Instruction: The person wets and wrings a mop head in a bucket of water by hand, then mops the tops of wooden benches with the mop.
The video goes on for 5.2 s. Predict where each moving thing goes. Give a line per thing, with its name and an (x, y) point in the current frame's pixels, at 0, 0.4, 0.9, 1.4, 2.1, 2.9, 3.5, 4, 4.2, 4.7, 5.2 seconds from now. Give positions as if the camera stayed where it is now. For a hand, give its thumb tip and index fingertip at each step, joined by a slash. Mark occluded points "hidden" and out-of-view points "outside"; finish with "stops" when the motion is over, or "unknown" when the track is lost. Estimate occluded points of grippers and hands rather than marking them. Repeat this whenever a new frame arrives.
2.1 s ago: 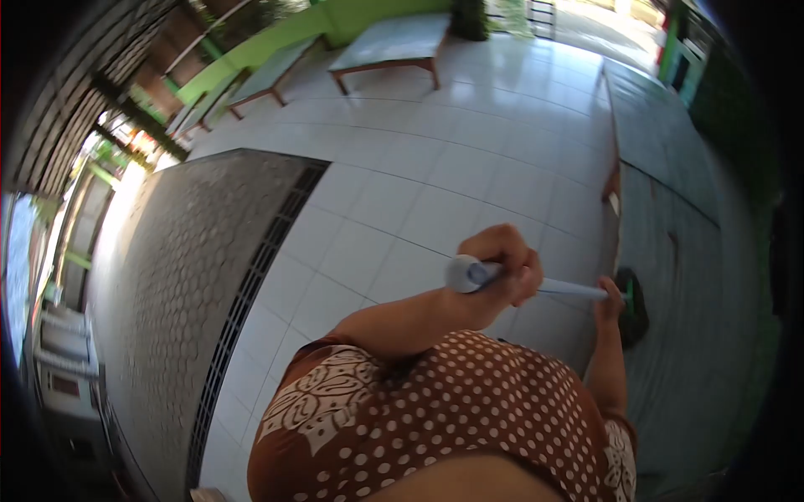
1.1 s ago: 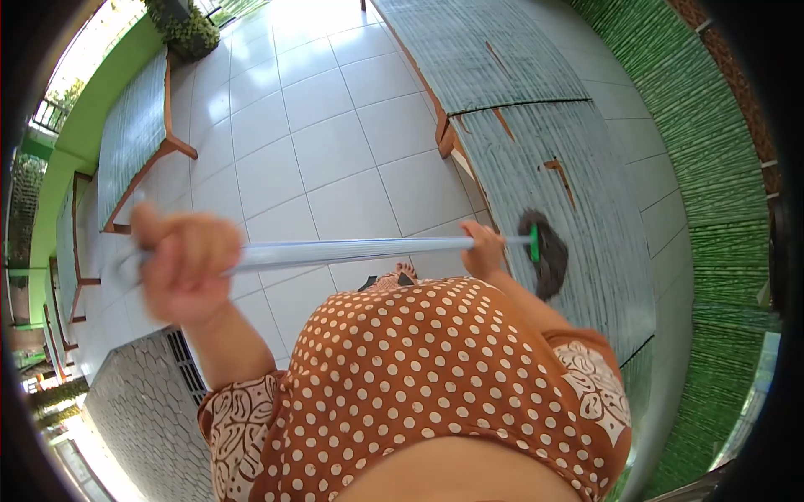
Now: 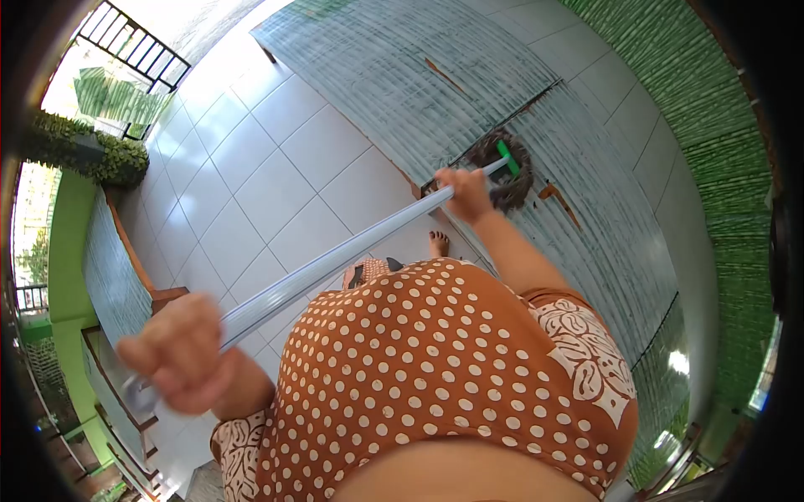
string mop with pale blue handle and green clamp: (404, 216) (495, 137) (534, 92) (474, 192) (596, 181) (551, 389) (660, 281) (595, 437) (629, 410) (674, 349) (625, 448)
left hand: (179, 368)/(168, 373) (217, 223)/(191, 256) (514, 49)/(495, 60) (154, 317)/(144, 332) (592, 200)/(582, 211) unknown
right hand: (444, 188)/(441, 181) (486, 147)/(486, 148) (539, 110)/(537, 105) (462, 199)/(466, 195) (584, 177)/(583, 175) (525, 373)/(526, 367) (647, 257)/(648, 255) (567, 419)/(570, 414) (602, 388)/(605, 385) (662, 322)/(662, 316) (599, 434)/(603, 428)

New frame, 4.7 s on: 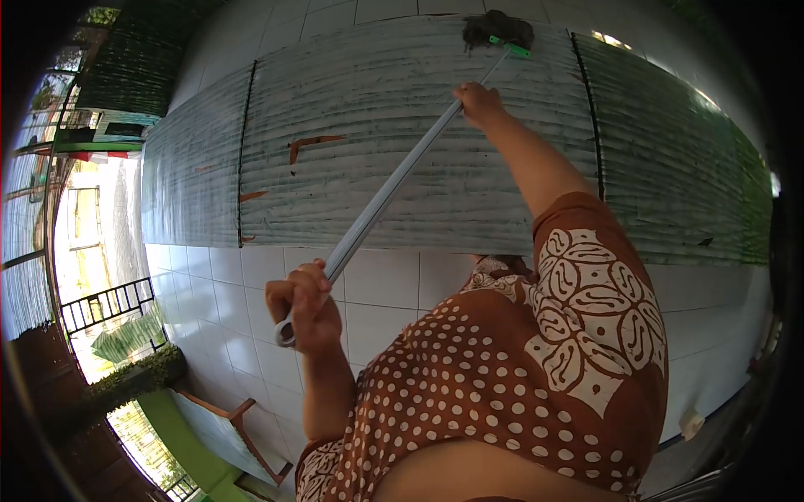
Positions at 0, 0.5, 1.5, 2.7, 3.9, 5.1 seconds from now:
string mop with pale blue handle and green clamp: (425, 142) (427, 394) (358, 264) (152, 364) (115, 329) (99, 298)
left hand: (290, 296)/(294, 305) outside (199, 358)/(197, 357) (134, 413)/(136, 415) (100, 355)/(102, 356) (88, 326)/(90, 328)
right hand: (464, 108)/(456, 101) (434, 361)/(434, 351) (455, 215)/(456, 203) (168, 319)/(167, 314) (130, 296)/(130, 296) (113, 276)/(113, 276)

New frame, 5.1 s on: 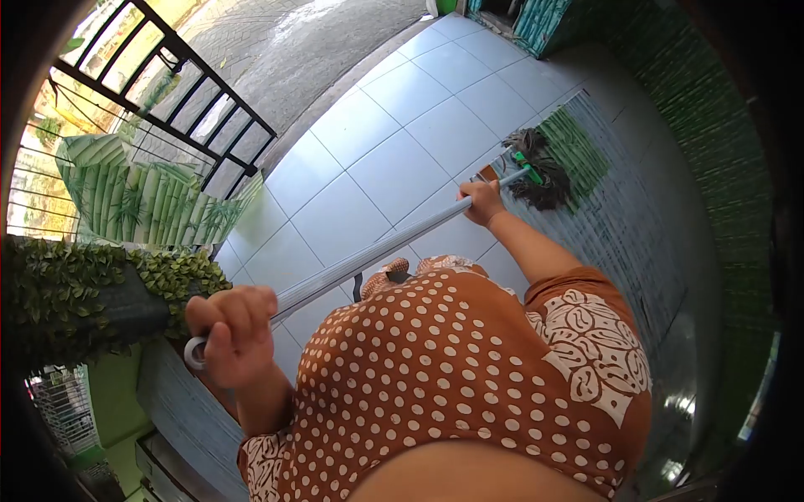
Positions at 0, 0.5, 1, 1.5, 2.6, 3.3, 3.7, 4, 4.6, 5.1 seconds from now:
string mop with pale blue handle and green clamp: (425, 226) (523, 125) (588, 87) (602, 103) (661, 216) (593, 437) (674, 330) (676, 350) (634, 456) (681, 379)
left hand: (218, 326)/(222, 332) outside/(176, 52) (600, 59)/(591, 58) (619, 95)/(621, 95) (690, 257)/(685, 266) unknown
right hand: (460, 196)/(465, 199) (487, 168)/(492, 160) (575, 103)/(577, 101) (586, 106)/(587, 106) (636, 200)/(635, 194) (586, 424)/(587, 421) (654, 303)/(655, 300) (663, 324)/(663, 321) (620, 451)/(624, 446) (677, 350)/(679, 347)

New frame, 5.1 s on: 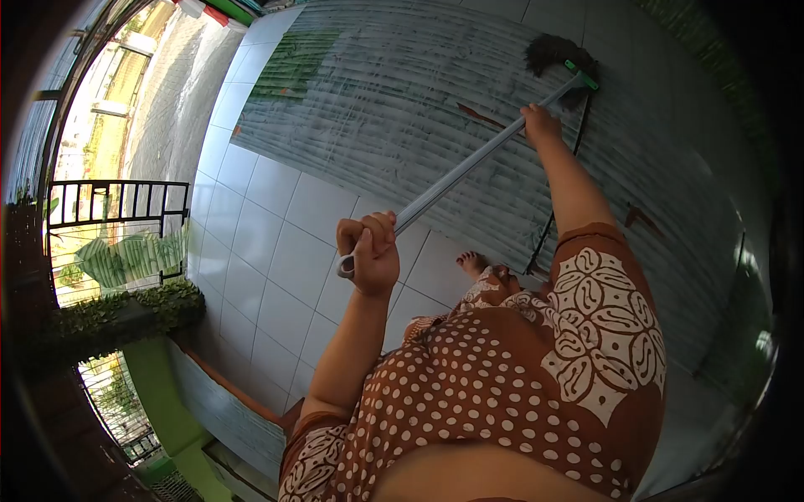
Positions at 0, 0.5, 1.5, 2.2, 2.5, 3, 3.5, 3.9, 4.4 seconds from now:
string mop with pale blue handle and green clamp: (477, 156) (384, 442) outside outside outside (247, 496) (229, 490) (235, 484) (198, 442)
left hand: (361, 237)/(358, 246) outside outside outside outside outside outside (213, 487)/(214, 487) (136, 428)/(135, 425)
right hand: (526, 124)/(523, 116) (462, 332)/(462, 330) (295, 491)/(295, 492) (271, 490)/(271, 490) outside (257, 479)/(257, 481) (247, 476)/(247, 481) (251, 478)/(253, 481) (225, 433)/(227, 435)

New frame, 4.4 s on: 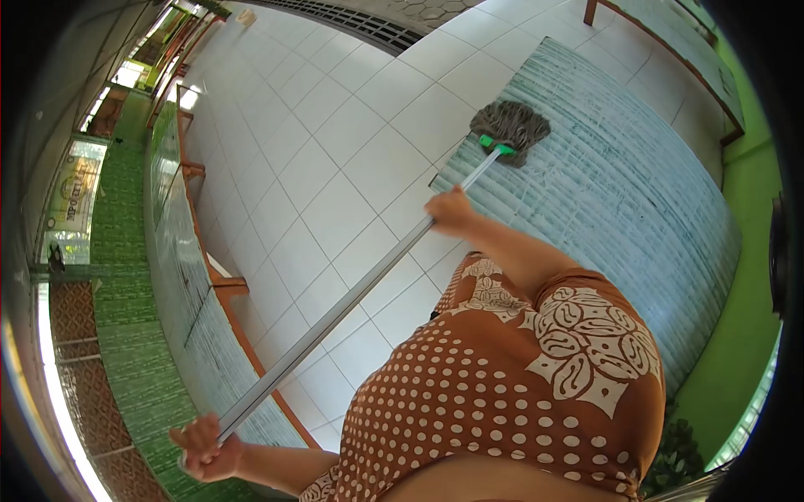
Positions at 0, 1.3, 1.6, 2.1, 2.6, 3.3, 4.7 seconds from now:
string mop with pale blue handle and green clamp: (412, 238) (571, 337) (524, 433) (688, 263) (589, 423) (730, 295) (282, 194)
left hand: (190, 451)/(193, 453) outside outside (660, 343)/(658, 347) outside (728, 326)/(725, 325) (104, 422)/(123, 413)
right hand: (435, 224)/(434, 216) (560, 303)/(557, 300) (522, 423)/(524, 416) (682, 230)/(680, 224) (577, 415)/(581, 407) (726, 278)/(725, 273) (323, 184)/(315, 183)

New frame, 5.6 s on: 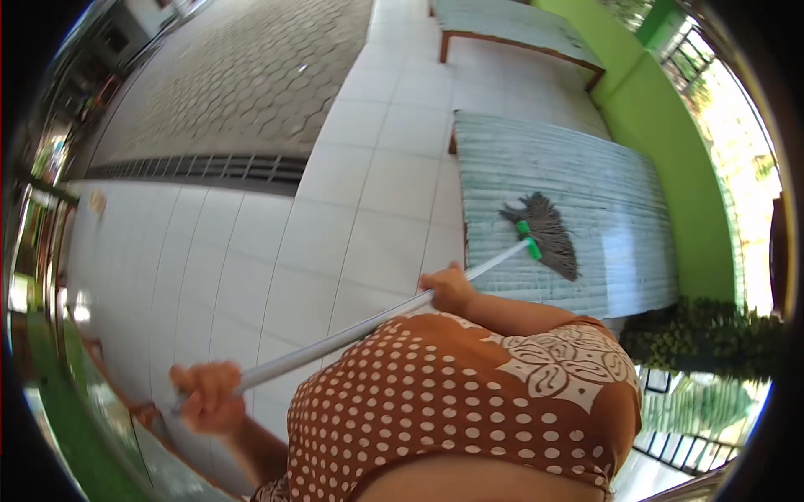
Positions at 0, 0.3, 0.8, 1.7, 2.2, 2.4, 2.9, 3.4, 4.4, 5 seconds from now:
string mop with pale blue handle and green clamp: (408, 305) (335, 183) (383, 92) outside outside outside outside outside outside outside
left hand: (194, 394)/(194, 394) (119, 245)/(118, 252) (288, 52)/(285, 53) outside outside outside outside outside outside outside
right hand: (432, 292)/(424, 289) (359, 196)/(354, 193) (439, 137)/(435, 130) outside outside outside outside outside outside outside

